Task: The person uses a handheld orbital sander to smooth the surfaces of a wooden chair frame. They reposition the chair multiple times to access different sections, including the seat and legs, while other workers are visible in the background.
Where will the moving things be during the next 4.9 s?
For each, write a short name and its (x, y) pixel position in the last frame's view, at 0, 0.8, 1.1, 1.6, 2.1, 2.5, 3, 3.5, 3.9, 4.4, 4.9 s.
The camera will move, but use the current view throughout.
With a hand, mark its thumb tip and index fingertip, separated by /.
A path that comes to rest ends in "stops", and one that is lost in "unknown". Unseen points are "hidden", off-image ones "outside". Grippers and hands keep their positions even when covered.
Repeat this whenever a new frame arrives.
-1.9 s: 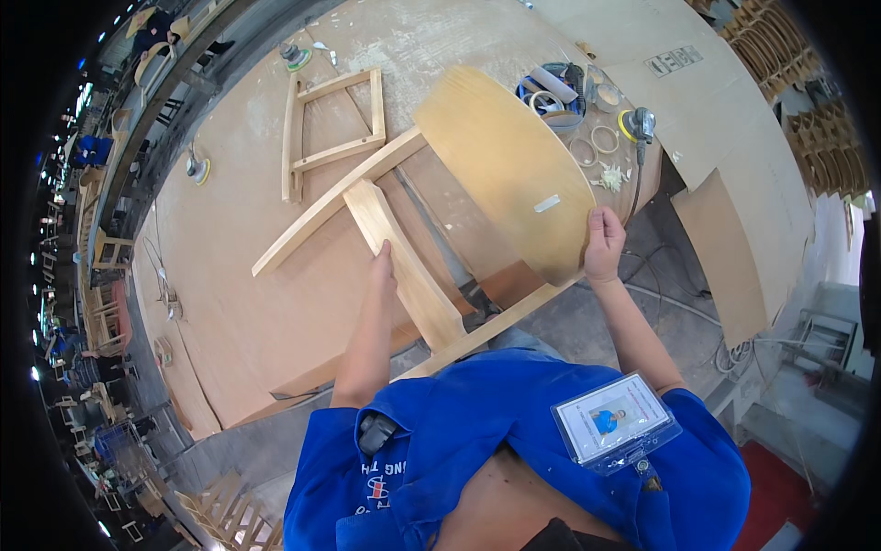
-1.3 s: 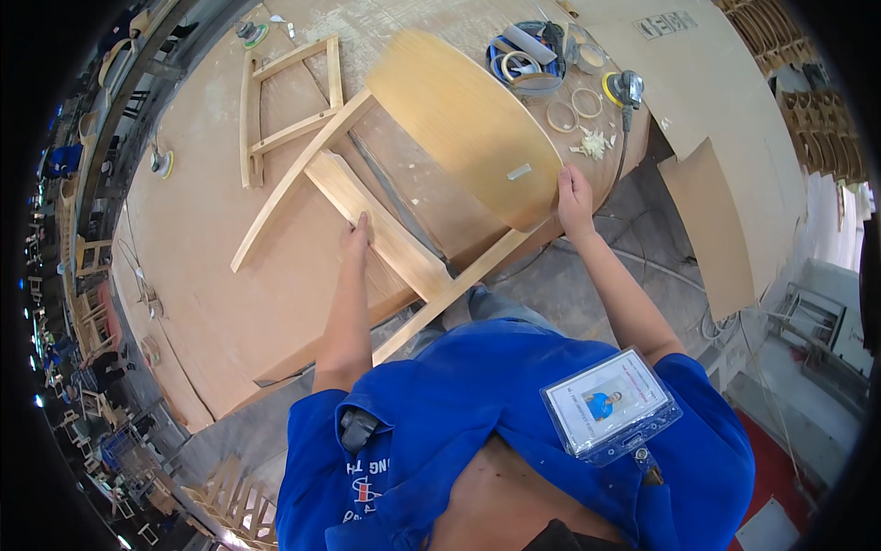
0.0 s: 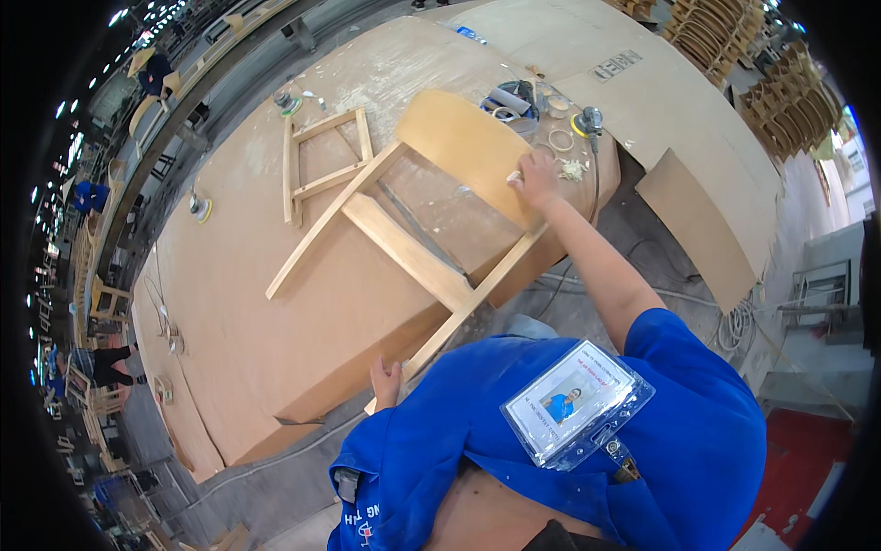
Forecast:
round sandpaper disc: (522, 127) (522, 127) (522, 127) (516, 119) (539, 173) (540, 168) (546, 172) (537, 167) stops
small strip of white tape: (513, 178) (572, 179) hidden hidden hidden hidden hidden hidden hidden hidden hidden
left hand: (397, 362)/(379, 354) (400, 248)/(372, 246) (397, 247)/(373, 246) (400, 243)/(375, 243) (412, 233)/(390, 221) stops
right hand: (516, 174)/(520, 169) (568, 181)/(574, 179) (564, 160)/(565, 150) (531, 116)/(528, 110) (542, 202)/(525, 176) (536, 199)/(520, 170) (525, 190)/(518, 163) (521, 186)/(515, 157) (530, 185)/(517, 158) (532, 179)/(516, 157) (528, 174)/(512, 151)

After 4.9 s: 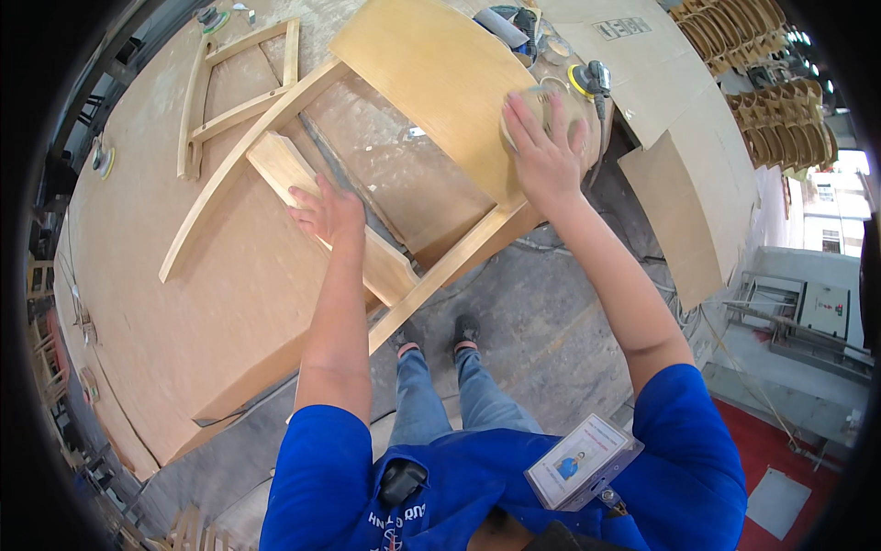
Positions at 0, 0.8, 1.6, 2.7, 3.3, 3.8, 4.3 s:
round sandpaper disc: (542, 124) (529, 104) (519, 112) (517, 124) (460, 81) (462, 78) (618, 229)
right hand: (518, 138)/(503, 102) (517, 136)/(500, 100) (507, 150)/(490, 110) (508, 156)/(490, 116) (439, 101)/(433, 67) (427, 100)/(423, 67) (601, 248)/(603, 217)

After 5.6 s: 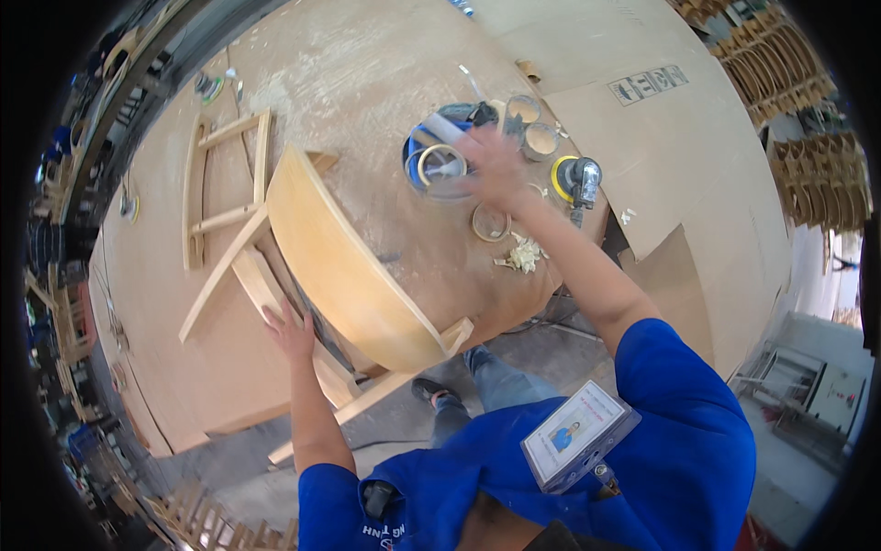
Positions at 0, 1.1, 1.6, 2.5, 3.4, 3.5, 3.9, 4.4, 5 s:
wooden chair frame with curved backrest: (295, 328) (311, 298) stops
yellow and black orbital sander: (577, 180) (438, 309) (356, 228) (362, 237) (393, 255) (376, 245) (411, 277) (349, 218) (391, 266)
round sandpaper disc: (450, 183) (417, 268) hidden hidden hidden hidden hidden hidden hidden
left hand: (308, 316)/(282, 297) (294, 410)/(310, 399) (301, 405)/(312, 401) (304, 408)/(314, 403) stops
right hand: (470, 172)/(475, 146) (454, 344)/(396, 341) (361, 253)/(313, 239) (380, 266)/(319, 256) (401, 274)/(341, 265) (392, 269)/(332, 261) (430, 305)/(379, 301) (352, 243)/(307, 228) (399, 295)/(350, 280)

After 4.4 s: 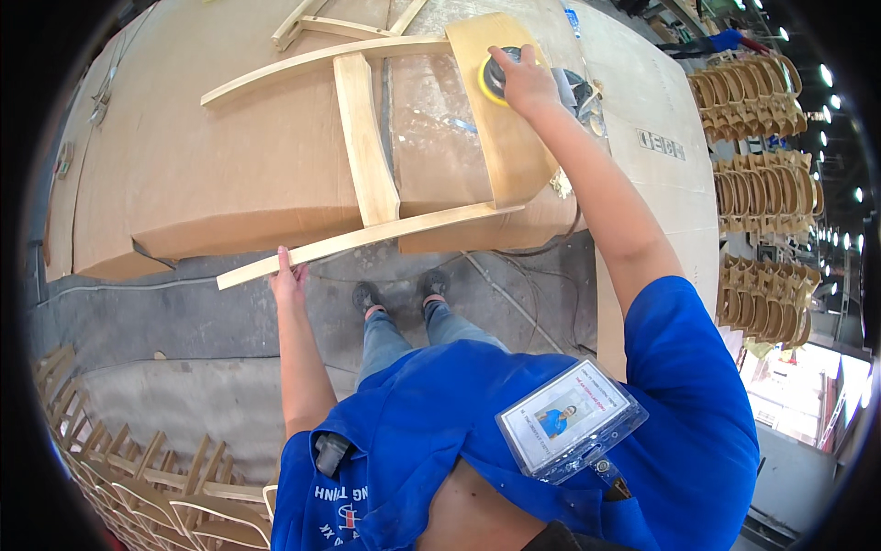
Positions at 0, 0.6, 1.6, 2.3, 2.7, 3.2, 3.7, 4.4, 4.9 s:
yellow and black orbital sander: (505, 76) (513, 119) (517, 124) (506, 80) (515, 142) (512, 156) (503, 71) (520, 124) (514, 145)
left hand: (281, 248)/(284, 253) (287, 246)/(283, 256) (290, 246)/(283, 253) (346, 231)/(353, 232) stops
right hand: (515, 84)/(491, 56) (523, 133)/(504, 100) (525, 137)/(510, 99) (511, 96)/(499, 59) (523, 161)/(504, 125) (522, 177)/(500, 144) (511, 83)/(496, 50) (531, 145)/(507, 108) (531, 158)/(501, 129)

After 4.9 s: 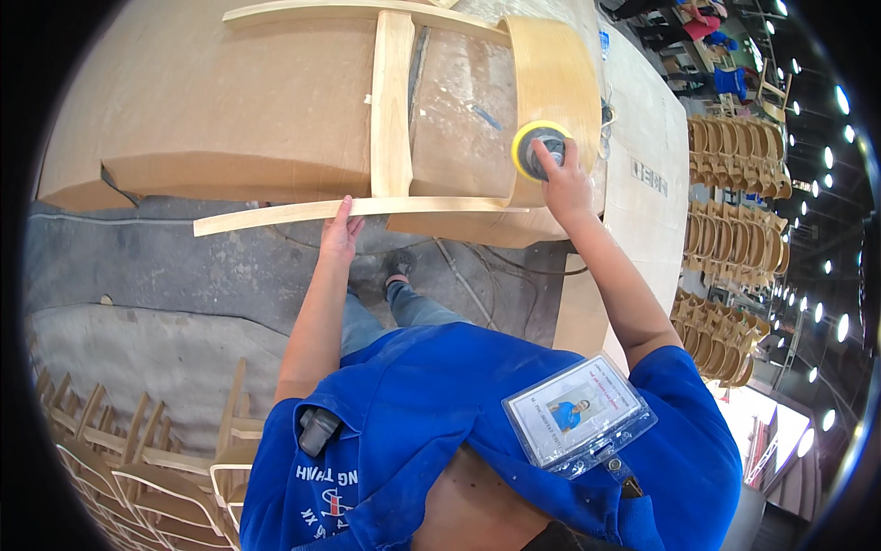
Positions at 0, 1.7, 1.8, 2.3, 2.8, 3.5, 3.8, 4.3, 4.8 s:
yellow and black orbital sander: (542, 152) (548, 128) (544, 152) (563, 94) (533, 171) (566, 67) (549, 131) (547, 117) (542, 199)
left hand: (346, 197)/(348, 198) (343, 205)/(345, 207) (345, 204)/(346, 207) (342, 200)/(342, 203) (341, 199)/(343, 203) (334, 201)/(339, 208) (337, 228)/(335, 238) (391, 245)/(383, 235) (381, 211)/(376, 198)
right hand: (553, 168)/(536, 134) (547, 147)/(546, 108) (544, 181)/(542, 140) (562, 102)/(568, 68) (527, 197)/(521, 167) (570, 67)/(563, 40) (552, 141)/(540, 108) (551, 131)/(542, 97) (540, 220)/(565, 187)

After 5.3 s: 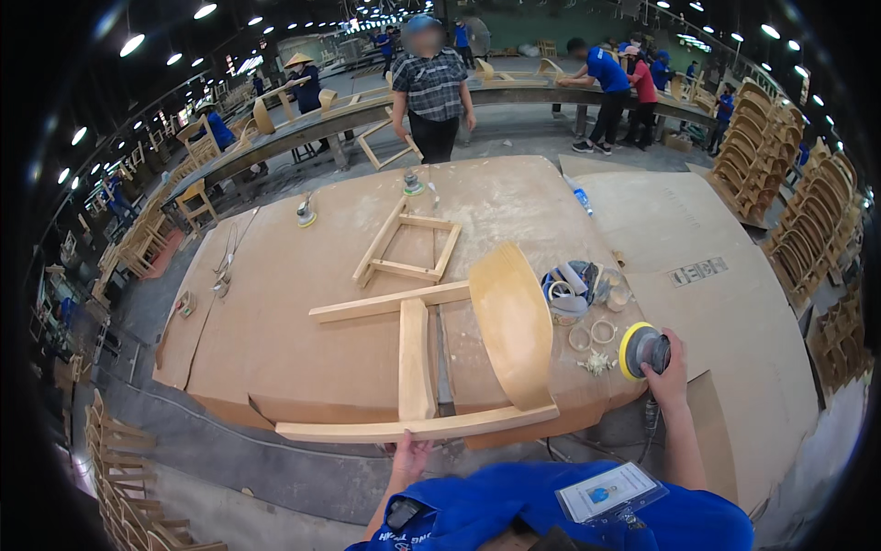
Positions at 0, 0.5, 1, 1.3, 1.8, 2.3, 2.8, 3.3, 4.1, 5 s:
wooden chair frame with curved backrest: (416, 358) (397, 371) (412, 330) (404, 323) (400, 305) (379, 294) (373, 297) (410, 313) (438, 315) (435, 310)
yellow and black orbital sander: (644, 351) (637, 340) (589, 350) (560, 372) hidden hidden hidden (567, 404) (521, 214) (511, 217)
left hand: (403, 430)/(413, 424) (378, 407)/(379, 403) (367, 322)/(361, 333) (362, 308)/(317, 334) (396, 264)/(371, 256) (433, 264)/(382, 245) (434, 279)/(399, 262) (446, 302)/(398, 267) (462, 334)/(426, 303) (458, 327)/(421, 300)
right hand: (647, 367)/(664, 329) (640, 350)/(653, 314) (585, 340)/(587, 319) (559, 341)/(556, 318) (539, 336)/(531, 310) (501, 359)/(488, 334) (495, 406)/(477, 385) (574, 410)/(570, 373) (531, 225)/(502, 189) (526, 232)/(499, 193)

